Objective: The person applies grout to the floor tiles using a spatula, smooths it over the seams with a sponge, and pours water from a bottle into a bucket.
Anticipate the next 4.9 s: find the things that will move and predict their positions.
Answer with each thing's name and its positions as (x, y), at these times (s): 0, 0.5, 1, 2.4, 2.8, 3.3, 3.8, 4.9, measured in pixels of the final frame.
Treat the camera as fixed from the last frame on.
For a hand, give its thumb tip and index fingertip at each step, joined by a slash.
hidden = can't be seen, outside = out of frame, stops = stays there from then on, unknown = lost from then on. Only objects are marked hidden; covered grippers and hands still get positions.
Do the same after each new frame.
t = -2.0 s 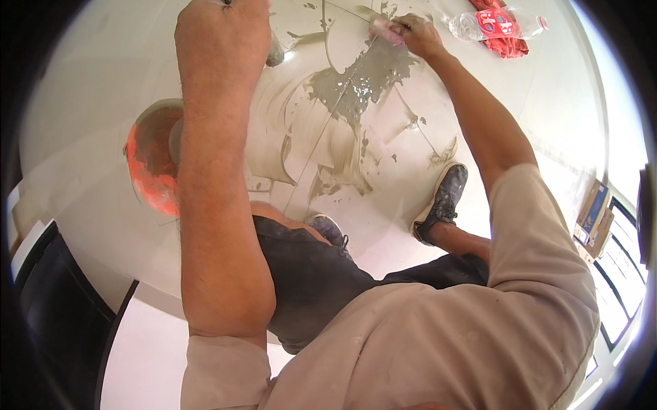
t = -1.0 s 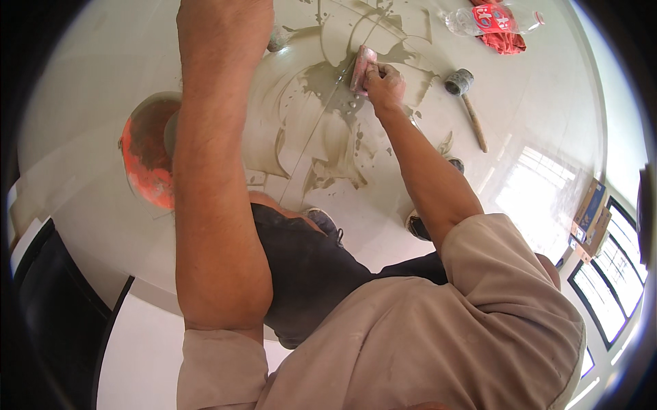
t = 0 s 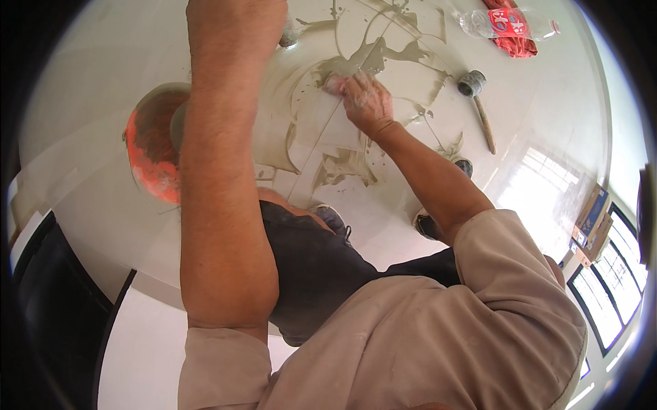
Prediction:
pink sponge block: (339, 85) (394, 70) (387, 58) (424, 77) (405, 76) (370, 120) (372, 50) (396, 52)
metal spatula with green handle: (287, 35) (289, 34) (305, 32) (309, 31) (311, 32) (296, 33) (301, 33) outside
right hand: (351, 94)/(345, 88) (401, 68)/(406, 65) (386, 59)/(393, 59) (427, 57)/(425, 48) (405, 74)/(415, 68) (382, 117)/(377, 117) (375, 52)/(372, 53) (401, 51)/(404, 55)

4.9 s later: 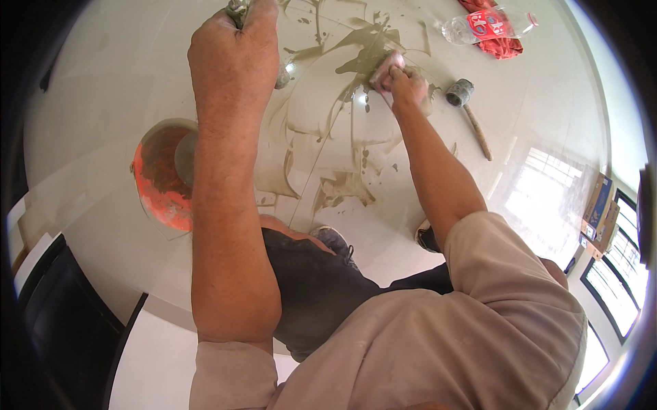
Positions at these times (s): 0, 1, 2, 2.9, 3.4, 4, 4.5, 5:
pink sponge block: (386, 71) (351, 43) (352, 130) (289, 214) (330, 113) (344, 77) (357, 65) (397, 82)
metal spatula with green handle: (240, 12) (241, 14) (268, 83) (250, 97) (235, 99) (251, 86) (259, 85) (273, 80)
left hand: outside/(262, 33) outside/(259, 31) (240, 1)/(241, 36) (228, 7)/(231, 48) (219, 12)/(223, 50) (231, 4)/(234, 39) (231, 5)/(234, 42) outside/(256, 36)
right hand: (390, 69)/(394, 73) (353, 33)/(348, 28) (360, 104)/(361, 104) (296, 212)/(287, 209) (354, 105)/(352, 103) (364, 79)/(359, 76) (367, 58)/(365, 56) (358, 113)/(347, 108)

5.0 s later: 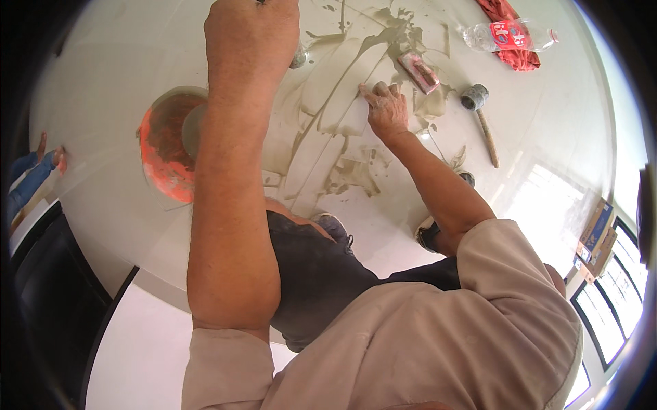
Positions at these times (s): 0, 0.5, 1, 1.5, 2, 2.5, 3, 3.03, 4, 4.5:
pink sponge block: (419, 72) (411, 68) (364, 105) (380, 66) (380, 41) (411, 81) (395, 62) (388, 64) (383, 70) (379, 62)
metal spatula with green handle: (297, 55) (285, 59) (297, 58) outside (224, 9) (245, 0) (216, 11) (224, 7) (242, 2) (239, 4)
left hand: outside/(285, 11) outside/(262, 15) outside/(281, 10) outside/(271, 18) outside/(255, 33) outside/(275, 25) outside/(246, 32) outside/(252, 32) outside/(270, 22) outside/(262, 28)
right hand: (370, 104)/(360, 98) (407, 73)/(414, 65) (371, 99)/(366, 93) (380, 68)/(376, 65) (369, 41)/(375, 37) (409, 82)/(410, 79) (396, 54)/(405, 59) (387, 55)/(396, 59) (393, 66)/(395, 64) (385, 76)/(368, 69)

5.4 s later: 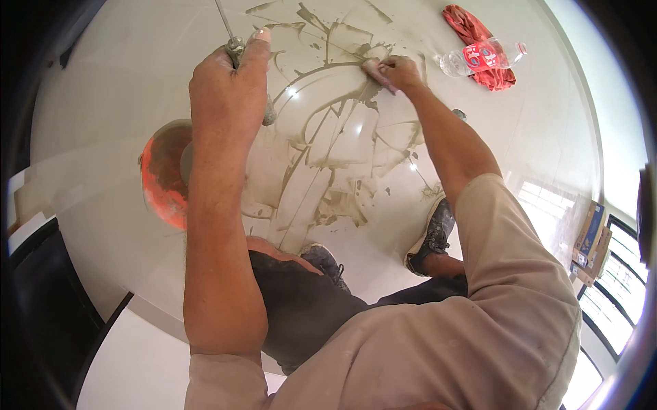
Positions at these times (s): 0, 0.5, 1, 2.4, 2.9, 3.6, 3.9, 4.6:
pink sponge block: (378, 76) (390, 95) (328, 86) (391, 167) stops
metal spatula with green handle: (235, 48) (227, 51) (220, 52) (142, 98) (78, 260) (83, 219) (84, 219) (90, 215)
clear plastic water bottle with red label: (481, 57) (481, 57) (481, 57) (481, 57) (430, 49) (270, 171) (258, 171) (332, 86)
left hand: (261, 37)/(255, 75) (255, 39)/(250, 75) (252, 38)/(248, 73) (159, 80)/(186, 99) (75, 235)/(91, 235) (79, 208)/(101, 203) (76, 208)/(96, 202) (80, 196)/(106, 191)
right hand: (377, 69)/(377, 68) (378, 93)/(382, 95) (335, 86)/(333, 86) (470, 54)/(495, 58) (417, 50)/(436, 10) (294, 145)/(251, 106) (285, 142)/(242, 105) (335, 83)/(348, 23)

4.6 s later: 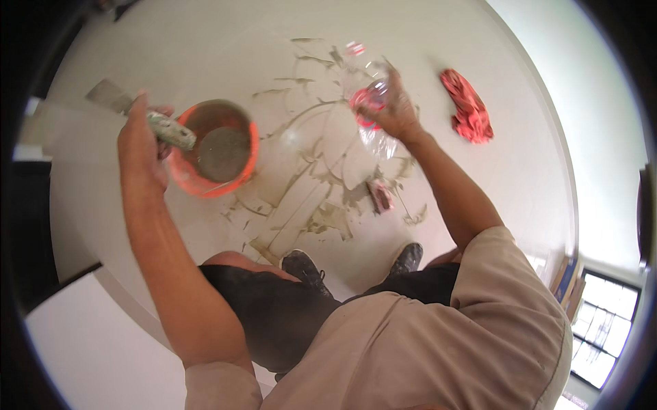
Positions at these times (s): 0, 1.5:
metal spatula with green handle: (142, 115) (263, 111)
clear plastic water bottle with red label: (370, 100) (457, 148)
left hand: (148, 91)/(165, 107) (166, 178)/(165, 187)
right hand: (363, 107)/(383, 69) (282, 113)/(283, 112)

